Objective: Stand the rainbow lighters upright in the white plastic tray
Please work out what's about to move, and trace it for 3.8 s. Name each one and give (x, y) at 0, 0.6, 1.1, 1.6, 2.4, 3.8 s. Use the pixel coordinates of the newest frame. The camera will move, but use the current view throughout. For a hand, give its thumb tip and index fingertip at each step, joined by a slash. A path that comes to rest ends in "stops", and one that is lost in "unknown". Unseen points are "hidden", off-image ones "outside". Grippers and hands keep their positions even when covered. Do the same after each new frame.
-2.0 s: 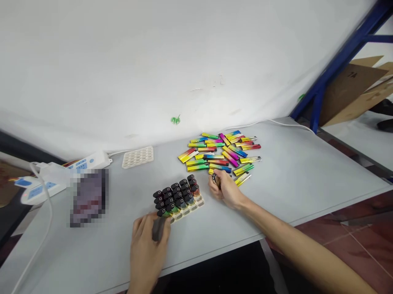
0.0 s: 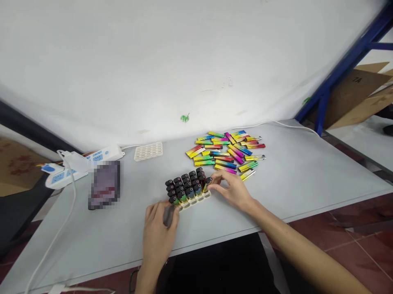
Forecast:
yellow-green rainbow lighter: (247, 175) (245, 176) (250, 184) (223, 170) (235, 173) (178, 210)
left hand: (176, 209)/(174, 210) (177, 208)/(174, 209) (177, 209)/(175, 208) (177, 209)/(175, 209) (177, 208)/(172, 211) (179, 213)/(169, 198)
right hand: (207, 187)/(212, 183) (239, 176)/(241, 171) (252, 188)/(247, 184) (218, 169)/(230, 180) (233, 161)/(235, 182) (179, 212)/(178, 206)

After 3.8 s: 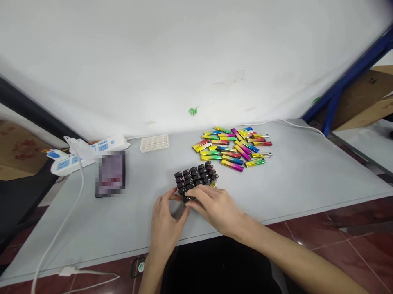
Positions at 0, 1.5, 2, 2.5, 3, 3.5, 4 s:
magenta-yellow rainbow lighter: (232, 165) hidden (244, 169) (243, 170) (217, 190) (194, 194) (192, 194)

